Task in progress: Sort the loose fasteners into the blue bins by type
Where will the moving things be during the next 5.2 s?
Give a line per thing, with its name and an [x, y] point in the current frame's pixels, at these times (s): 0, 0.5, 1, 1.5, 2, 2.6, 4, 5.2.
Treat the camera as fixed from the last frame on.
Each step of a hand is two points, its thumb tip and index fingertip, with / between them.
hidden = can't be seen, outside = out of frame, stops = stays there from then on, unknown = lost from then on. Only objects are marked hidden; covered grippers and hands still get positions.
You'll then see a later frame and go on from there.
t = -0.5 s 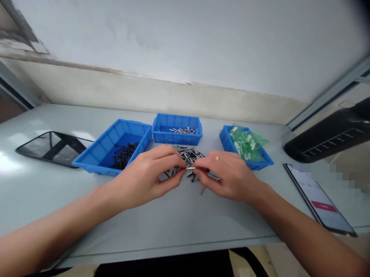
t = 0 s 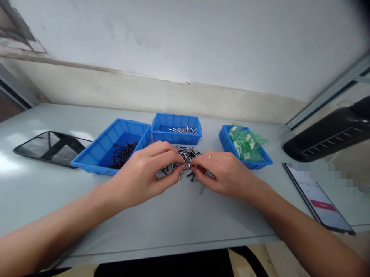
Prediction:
silver metal screw: [188, 165] [187, 162] [189, 174] [186, 164] [193, 160] [191, 162] [189, 174] [189, 169]
left hand: [180, 169]/[184, 168] [175, 164]/[178, 164] [183, 177]/[183, 178] [177, 166]/[179, 165] [178, 167]/[181, 166] [180, 169]/[184, 168] [183, 178]/[185, 179] [180, 173]/[183, 172]
right hand: [195, 170]/[193, 171] [199, 165]/[197, 166] [199, 177]/[192, 174] [195, 170]/[194, 171] [199, 167]/[197, 164] [198, 170]/[195, 165] [195, 179]/[191, 176] [196, 174]/[193, 172]

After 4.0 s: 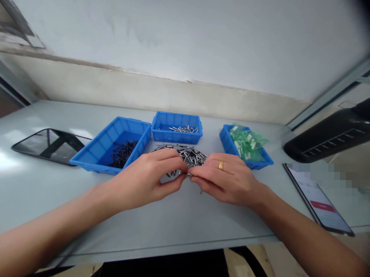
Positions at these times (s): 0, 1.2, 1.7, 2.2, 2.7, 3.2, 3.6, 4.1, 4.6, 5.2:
silver metal screw: [189, 174] [189, 169] [187, 179] [188, 170] [189, 168] [185, 178] [188, 167] [188, 172] [189, 174] [192, 166]
left hand: [183, 178]/[185, 179] [180, 173]/[183, 172] [184, 183]/[186, 183] [181, 174]/[186, 173] [181, 171]/[185, 171] [184, 182]/[185, 184] [182, 171]/[186, 170] [182, 175]/[187, 175] [184, 179]/[185, 179] [183, 171]/[186, 171]
right hand: [196, 179]/[192, 176] [196, 174]/[194, 172] [193, 187]/[191, 184] [191, 175]/[193, 178] [196, 173]/[194, 173] [196, 183]/[191, 182] [193, 173]/[193, 175] [191, 177]/[192, 179] [196, 181]/[192, 176] [199, 172]/[196, 167]

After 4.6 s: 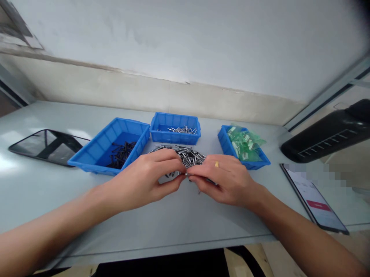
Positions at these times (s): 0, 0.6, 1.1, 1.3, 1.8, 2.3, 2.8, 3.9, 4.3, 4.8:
silver metal screw: [187, 174] [191, 165] [187, 170] [186, 167] [188, 173] [191, 165] [186, 167] [188, 166] [187, 176] [192, 159]
left hand: [182, 178]/[184, 178] [181, 171]/[185, 171] [180, 174]/[185, 173] [179, 171]/[183, 169] [182, 178]/[183, 178] [180, 169]/[184, 170] [179, 171]/[185, 170] [179, 171]/[183, 170] [181, 181]/[183, 181] [176, 166]/[180, 164]
right hand: [195, 180]/[190, 176] [197, 172]/[195, 167] [189, 175]/[192, 179] [194, 170]/[193, 171] [195, 178]/[192, 175] [199, 168]/[196, 165] [191, 172]/[192, 176] [198, 170]/[194, 169] [197, 181]/[190, 180] [201, 160]/[197, 157]

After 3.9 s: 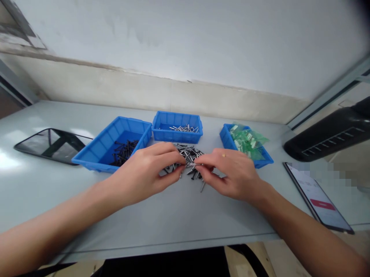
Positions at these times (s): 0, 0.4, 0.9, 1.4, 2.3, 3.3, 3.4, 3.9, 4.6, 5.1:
silver metal screw: [190, 164] [189, 174] [194, 157] [189, 167] [188, 164] [189, 161] [188, 160] [187, 162] [191, 142] hidden
left hand: [181, 170]/[185, 168] [183, 179]/[185, 179] [178, 164]/[182, 163] [179, 174]/[187, 169] [179, 170]/[181, 170] [179, 165]/[183, 164] [177, 164]/[181, 163] [178, 167]/[179, 166] [177, 163]/[178, 156] [176, 186]/[175, 185]
right hand: [200, 168]/[196, 167] [199, 179]/[192, 178] [203, 158]/[199, 156] [191, 170]/[194, 175] [199, 169]/[196, 168] [196, 167]/[193, 164] [198, 165]/[195, 163] [199, 169]/[192, 165] [202, 153]/[195, 147] [196, 145]/[197, 122]

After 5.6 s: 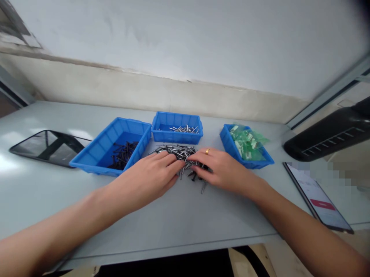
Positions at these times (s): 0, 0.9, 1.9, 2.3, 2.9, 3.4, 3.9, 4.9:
silver metal screw: hidden [188, 166] [190, 160] [188, 166] [192, 164] [189, 166] [190, 178] [189, 166]
left hand: [176, 175]/[182, 169] [184, 176]/[187, 169] [183, 167]/[183, 167] [181, 170]/[185, 169] [182, 168]/[186, 168] [183, 170]/[187, 169] [186, 182]/[188, 183] [185, 170]/[189, 169]
right hand: [195, 168]/[187, 162] [196, 168]/[192, 168] [198, 165]/[195, 165] [195, 172]/[192, 173] [199, 168]/[195, 167] [197, 172]/[194, 172] [196, 182]/[193, 182] [194, 173]/[191, 175]

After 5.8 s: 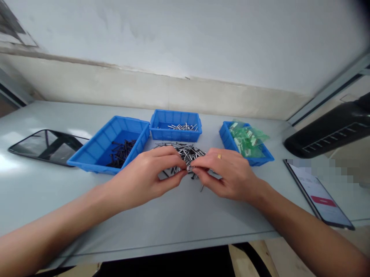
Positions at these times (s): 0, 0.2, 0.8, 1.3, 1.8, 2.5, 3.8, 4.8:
silver metal screw: [189, 168] [190, 166] [186, 167] [185, 170] [182, 168] [182, 164] [184, 166] [189, 162]
left hand: [182, 173]/[185, 174] [182, 172]/[185, 173] [181, 172]/[185, 170] [180, 174]/[184, 173] [174, 173]/[176, 175] [174, 168]/[177, 168] [178, 170]/[182, 170] [177, 167]/[183, 169]
right hand: [197, 172]/[193, 171] [197, 170]/[193, 167] [192, 173]/[194, 175] [192, 174]/[192, 176] [189, 171]/[187, 174] [191, 167]/[188, 166] [191, 168]/[192, 173] [201, 165]/[195, 165]

